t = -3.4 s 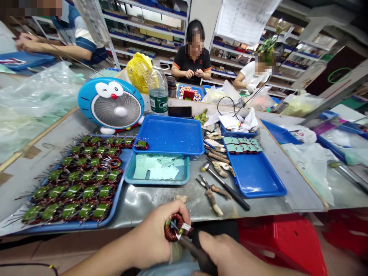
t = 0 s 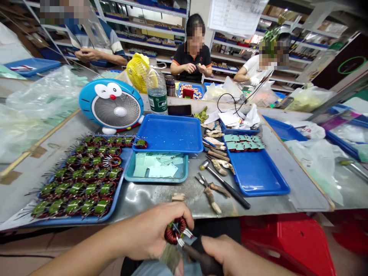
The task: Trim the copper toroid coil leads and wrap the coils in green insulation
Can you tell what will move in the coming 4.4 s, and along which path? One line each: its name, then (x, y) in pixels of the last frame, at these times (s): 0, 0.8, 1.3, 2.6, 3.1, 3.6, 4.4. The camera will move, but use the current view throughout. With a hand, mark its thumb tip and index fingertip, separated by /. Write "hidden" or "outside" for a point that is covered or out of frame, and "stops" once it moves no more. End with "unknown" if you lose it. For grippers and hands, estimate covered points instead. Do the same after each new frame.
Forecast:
copper toroid coil with green tape: (176, 231) (167, 227) (169, 215) hidden hidden (166, 235) (166, 235)
dark-handled pliers: (199, 257) (190, 238) (186, 227) (199, 253) (196, 260) (196, 251) (197, 256)
left hand: outside/(189, 234) (184, 267)/(180, 224) (178, 221)/(185, 211) (187, 249)/(178, 259) (167, 263)/(177, 273) (180, 242)/(176, 250) (174, 266)/(181, 235)

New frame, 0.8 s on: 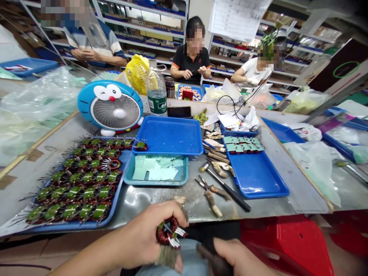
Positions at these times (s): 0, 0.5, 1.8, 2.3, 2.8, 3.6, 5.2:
copper toroid coil with green tape: (168, 231) (170, 219) hidden hidden (168, 239) stops
dark-handled pliers: (192, 242) (187, 231) (200, 257) (197, 264) (197, 255) (198, 261) hidden
left hand: (186, 273)/(182, 228) (179, 225)/(185, 214) (189, 254)/(180, 265) (169, 269)/outside (182, 247)/(177, 256) (175, 272)/(182, 239) (176, 240)/(178, 237)

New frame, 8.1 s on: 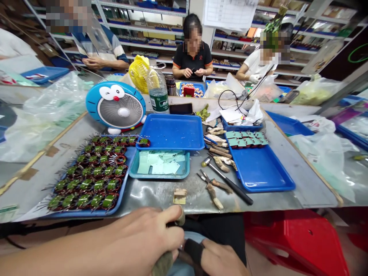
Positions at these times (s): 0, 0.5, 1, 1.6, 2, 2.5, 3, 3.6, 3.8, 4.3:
copper toroid coil with green tape: hidden (178, 230) (173, 216) (169, 213) (167, 220) (161, 222) (149, 201) (151, 203) (153, 203) (163, 211)
dark-handled pliers: (192, 261) (197, 251) (191, 241) (190, 235) (194, 240) (189, 237) (186, 226) (187, 206) (189, 205) (195, 214)
left hand: (160, 260)/(173, 266) (159, 245)/(194, 229) (169, 220)/(183, 212) (166, 225)/(180, 210) (176, 247)/(178, 227) (169, 237)/(171, 221) (167, 211)/(161, 195) (165, 214)/(162, 196) (166, 209)/(164, 196) (175, 220)/(177, 207)
right hand: outside/(181, 254) outside/(186, 266) (176, 260)/(185, 248) (178, 259)/(184, 244) (187, 266)/(197, 251) (189, 262)/(195, 244) (176, 248)/(184, 233) (183, 218)/(189, 215) (183, 217)/(189, 213) (186, 231)/(193, 224)

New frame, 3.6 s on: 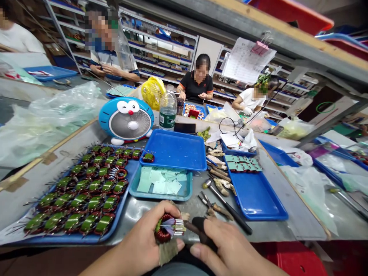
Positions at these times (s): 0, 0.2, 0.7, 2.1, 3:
copper toroid coil with green tape: (166, 228) (167, 229) (178, 238) (187, 246) (188, 251)
dark-handled pliers: (199, 233) (200, 232) (207, 244) (217, 266) (214, 272)
left hand: (181, 242)/(176, 220) (181, 236)/(179, 221) (190, 250)/(194, 234) outside/(203, 242) (191, 266)/(202, 249)
right hand: (196, 248)/(200, 244) (196, 246)/(200, 242) (202, 264)/(203, 256) outside outside

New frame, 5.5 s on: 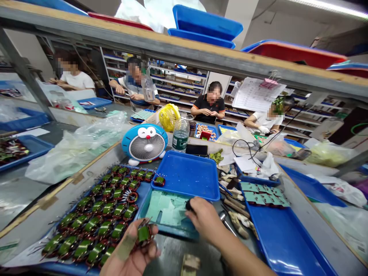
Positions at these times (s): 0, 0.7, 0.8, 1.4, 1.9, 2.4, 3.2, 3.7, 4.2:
copper toroid coil with green tape: hidden (198, 228) (200, 229) (200, 241) (206, 255) (223, 272) (228, 267) outside (211, 259)
pale green insulation plate: hidden (215, 243) (216, 244) (222, 252) (227, 258) (231, 271) (242, 266) hidden hidden
right hand: (187, 214)/(189, 215) (217, 265)/(208, 227) (221, 265)/(212, 228) unknown

